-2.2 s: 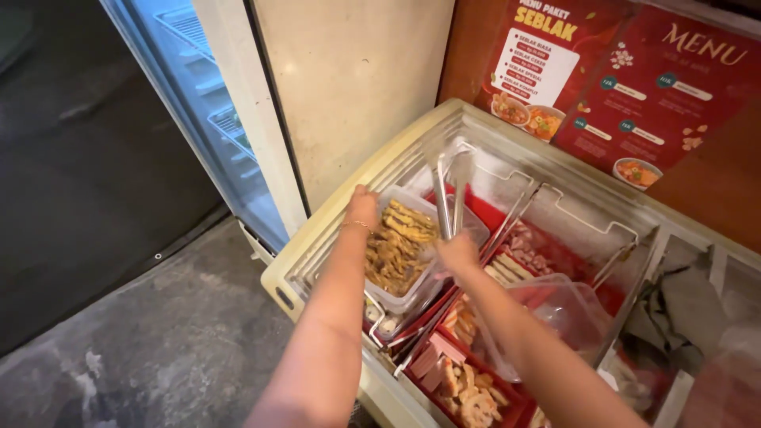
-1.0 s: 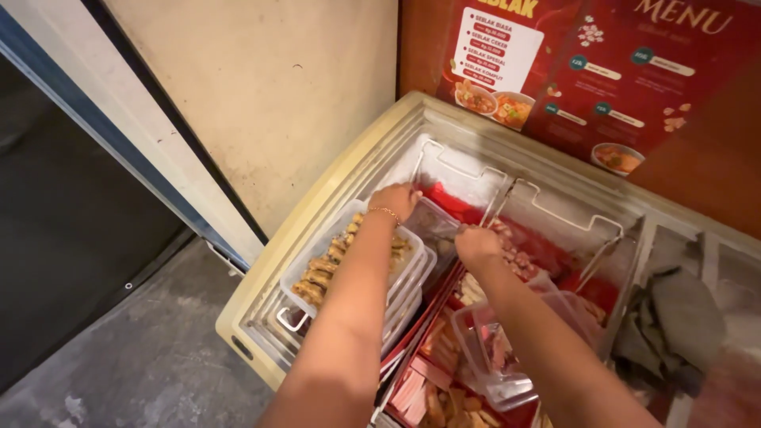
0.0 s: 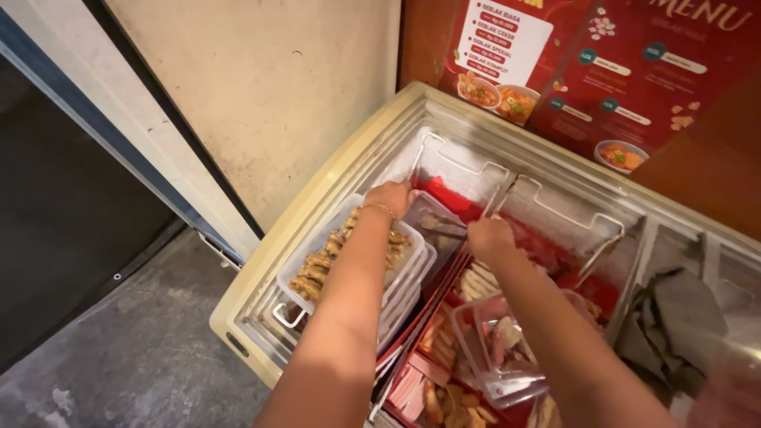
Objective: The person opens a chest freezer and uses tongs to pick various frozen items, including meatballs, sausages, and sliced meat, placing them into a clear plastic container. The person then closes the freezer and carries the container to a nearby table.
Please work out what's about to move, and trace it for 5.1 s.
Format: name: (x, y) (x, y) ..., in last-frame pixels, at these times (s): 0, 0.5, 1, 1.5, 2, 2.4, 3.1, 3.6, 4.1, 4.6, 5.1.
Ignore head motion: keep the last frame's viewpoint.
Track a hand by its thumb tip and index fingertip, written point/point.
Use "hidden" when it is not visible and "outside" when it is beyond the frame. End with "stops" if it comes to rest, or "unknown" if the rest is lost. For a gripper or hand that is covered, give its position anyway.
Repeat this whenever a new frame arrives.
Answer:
metal tongs: (447, 229) (464, 204) (504, 199) (518, 244) (548, 217) (489, 198) (427, 199) (423, 194) (428, 192) (448, 107) (482, 91)
clear container of chicken feet: (339, 256) (339, 256) (339, 256) (339, 256) (339, 256) (343, 309) (379, 282) (376, 272) (376, 255) (393, 174) (431, 136)
left hand: (418, 192)/(407, 192) (425, 192)/(431, 187) (448, 199)/(441, 194) (444, 209)/(448, 205) (428, 203)/(433, 200) (406, 204)/(412, 198) (326, 233)/(326, 227) (327, 229)/(327, 224) (334, 223)/(335, 213) (349, 158)/(355, 153) (398, 132)/(400, 123)
right hand: (467, 247)/(478, 239) (495, 213)/(501, 207) (541, 207)/(541, 193) (554, 250)/(560, 236) (594, 227)/(596, 225) (516, 220)/(512, 231) (415, 235)/(419, 240) (416, 232)/(417, 236) (417, 231)/(419, 236) (439, 161)/(449, 158) (479, 147)/(496, 135)

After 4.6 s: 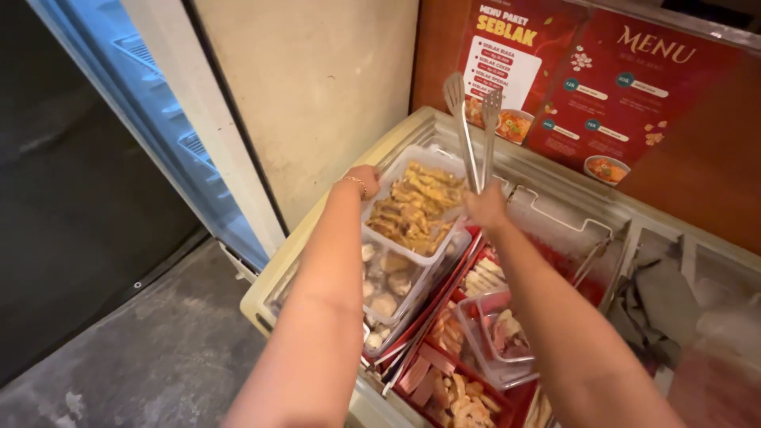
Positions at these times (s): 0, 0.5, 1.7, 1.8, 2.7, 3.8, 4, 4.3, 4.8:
metal tongs: (477, 140) (511, 126) (451, 181) (446, 180) (469, 153) (467, 174) (468, 195) (473, 190) (543, 154)
clear container of chicken feet: (419, 204) (458, 171) (435, 215) (434, 213) hidden hidden hidden hidden hidden
clear container of meatballs: (386, 283) (386, 283) (386, 283) (386, 283) (419, 220) (442, 198) (441, 207) (448, 210) (482, 147)
left hand: (373, 185)/(379, 180) (424, 161)/(426, 153) (402, 197)/(403, 197) (413, 195)/(398, 203) (385, 191)/(386, 186) (419, 178)/(422, 166) (415, 192)/(417, 186) (421, 193)/(422, 190) (507, 228)/(500, 234)
right hand: (465, 194)/(475, 191) (506, 182)/(524, 170) (460, 219)/(474, 216) (454, 219)/(466, 215) (464, 204)/(466, 204) (472, 218)/(488, 211) (472, 235)/(487, 222) (490, 230)/(499, 218) (546, 199)/(563, 196)

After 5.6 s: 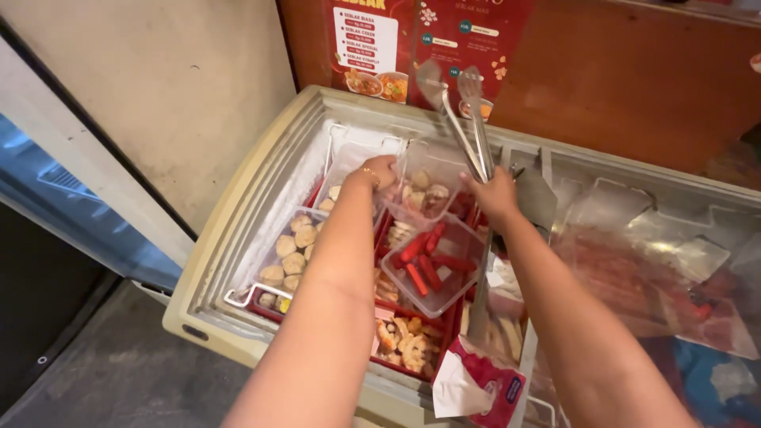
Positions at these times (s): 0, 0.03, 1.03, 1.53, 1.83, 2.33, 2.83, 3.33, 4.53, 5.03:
metal tongs: (465, 128) (470, 125) (620, 131) (588, 142) (592, 145) (576, 145) (541, 146) (451, 141) (440, 140) (510, 151)
clear container of mixed frozen food: (428, 185) (430, 185) (571, 177) (555, 185) (556, 186) (552, 189) (519, 192) (441, 182) (431, 184) (501, 199)
sliding glass freezer lid: (612, 297) (612, 297) (612, 297) (611, 281) (614, 287) (608, 290) (574, 293) (497, 262) (491, 274) (560, 293)
left hand: (397, 184)/(405, 173) (397, 174)/(405, 164) (459, 203)/(460, 192) (463, 211)/(465, 193) (476, 207)/(469, 177) (471, 207)/(475, 167) (441, 206)/(445, 166) (355, 177)/(355, 150) (347, 189)/(344, 186) (412, 202)/(414, 194)
right hand: (462, 178)/(478, 178) (461, 176)/(477, 178) (603, 187)/(616, 184) (579, 195)/(595, 192) (582, 196)/(597, 193) (576, 203)/(594, 198) (546, 200)/(566, 195) (465, 187)/(482, 179) (458, 188)/(473, 179) (527, 194)/(546, 185)

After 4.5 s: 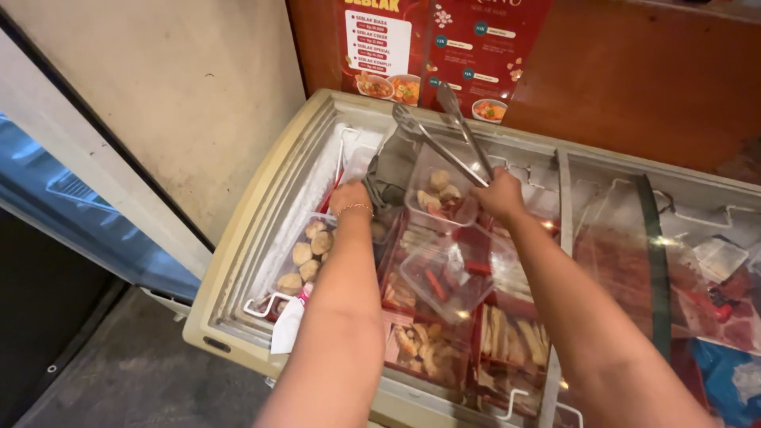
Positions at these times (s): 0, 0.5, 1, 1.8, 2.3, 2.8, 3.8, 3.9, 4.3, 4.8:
metal tongs: (454, 143) (526, 153) (504, 118) (439, 226) (440, 233) (455, 173) (569, 157) (576, 156) (617, 119) (602, 119)
clear container of mixed frozen food: (445, 188) (517, 203) (512, 196) (554, 221) (554, 221) (540, 201) (512, 165) (514, 169) (524, 160) (560, 177)
sliding glass freezer lid: (505, 279) (577, 300) (612, 297) (612, 297) (612, 297) (612, 297) (612, 297) (612, 297) (612, 297) (606, 277)
pale frozen food stick: hidden hidden hidden hidden hidden (425, 188) (511, 161) (509, 164) (506, 164) (537, 176)
left hand: (357, 192)/(354, 190) (424, 206)/(426, 197) (414, 202)/(407, 190) (370, 215)/(372, 202) (374, 212)/(377, 200) (381, 172)/(381, 160) (507, 136)/(490, 138) (515, 147)/(497, 144) (501, 154)/(492, 151) (499, 136)/(497, 138)
right hand: (472, 191)/(488, 183) (544, 198)/(565, 189) (510, 153)/(541, 134) (454, 220)/(454, 217) (460, 219)/(461, 216) (485, 178)/(498, 166) (614, 159)/(631, 172) (618, 162)/(649, 176) (609, 163)/(619, 180) (586, 182)/(596, 175)

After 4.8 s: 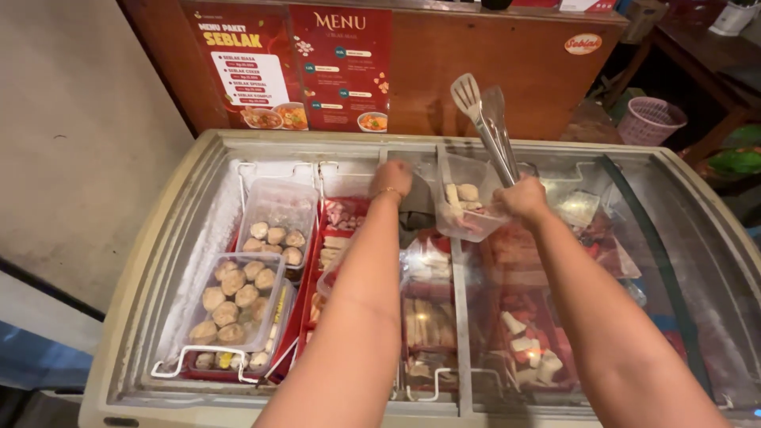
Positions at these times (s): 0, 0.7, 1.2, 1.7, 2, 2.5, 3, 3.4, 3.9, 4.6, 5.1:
metal tongs: (492, 134) (442, 154) (411, 145) (392, 143) (407, 141) (441, 147) (487, 167) (427, 259) (452, 232) (537, 108) (550, 116)
clear container of mixed frozen food: (471, 197) (445, 206) (401, 207) (382, 212) (393, 213) (435, 219) (478, 254) (470, 380) (491, 358) (510, 181) (511, 178)
sliding glass freezer lid: (535, 273) (520, 283) (463, 287) (385, 301) (395, 309) (557, 322) (662, 359) (662, 359) (662, 359) (662, 359) (533, 283)
pink tissue pack: outside outside outside outside outside outside outside outside (446, 410) (442, 208) (177, 225)
pale frozen food stick: (452, 197) (432, 204) (390, 208) (371, 211) (383, 210) (419, 213) (451, 238) (425, 337) (432, 308) (490, 178) (498, 177)
left hand: (407, 166)/(406, 167) (374, 220)/(368, 196) (285, 218)/(275, 191) (218, 253)/(215, 252) (217, 248)/(216, 262) (380, 265)/(375, 258) (419, 383)/(420, 388) outside/(445, 427) (408, 379)/(395, 367) (412, 211)/(408, 193) (374, 194)/(359, 185)
right hand: (495, 195)/(501, 185) (471, 204)/(482, 189) (430, 203)/(440, 195) (410, 206)/(423, 192) (425, 204)/(437, 194) (460, 211)/(473, 198) (489, 237)/(503, 222) (451, 317)/(473, 298) (474, 287)/(483, 268) (532, 175)/(548, 166) (539, 177)/(552, 170)

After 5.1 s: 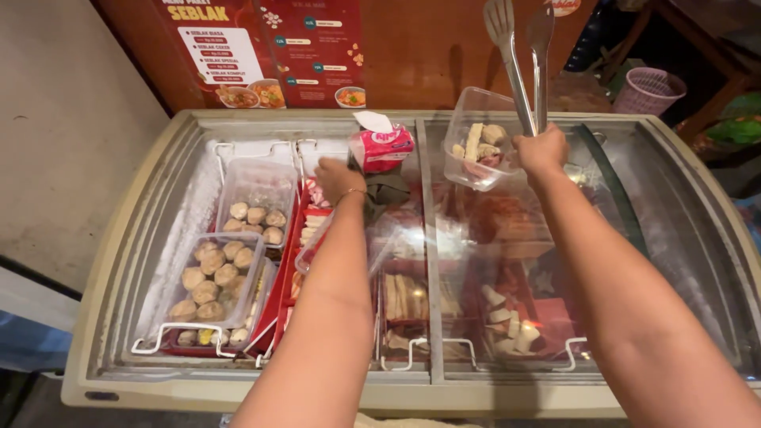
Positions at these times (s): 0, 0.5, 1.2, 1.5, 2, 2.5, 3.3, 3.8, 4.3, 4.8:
metal tongs: (526, 71) (464, 81) (445, 78) (456, 74) (412, 91) (367, 99) (274, 119) (368, 143) (479, 206) (582, 318)
clear container of mixed frozen food: (484, 140) (438, 155) (416, 152) (423, 148) (386, 163) (353, 176) (275, 197) (351, 214) (409, 259) (494, 354)
sliding glass freezer lid: (505, 250) (495, 256) (452, 259) (372, 272) (296, 279) (295, 286) (308, 284) (232, 306) stops
pale frozen food stick: (473, 141) (429, 157) (406, 155) (412, 151) (376, 166) (344, 179) (265, 201) (339, 220) (398, 257) (478, 344)
left hand: (346, 165)/(330, 156) (340, 197)/(339, 197) (299, 188)/(292, 169) (230, 197)/(220, 171) (137, 212)/(106, 183) (165, 244)/(114, 216) (144, 267)/(87, 265) (319, 205)/(324, 200) (378, 264)/(385, 235) (457, 350)/(457, 306)
right hand: (515, 140)/(529, 132) (468, 150)/(483, 142) (447, 148)/(459, 137) (454, 144)/(465, 132) (415, 157)/(429, 151) (380, 166)/(396, 159) (300, 180)/(313, 169) (381, 208)/(401, 197) (454, 267)/(452, 264) (527, 387)/(514, 374)

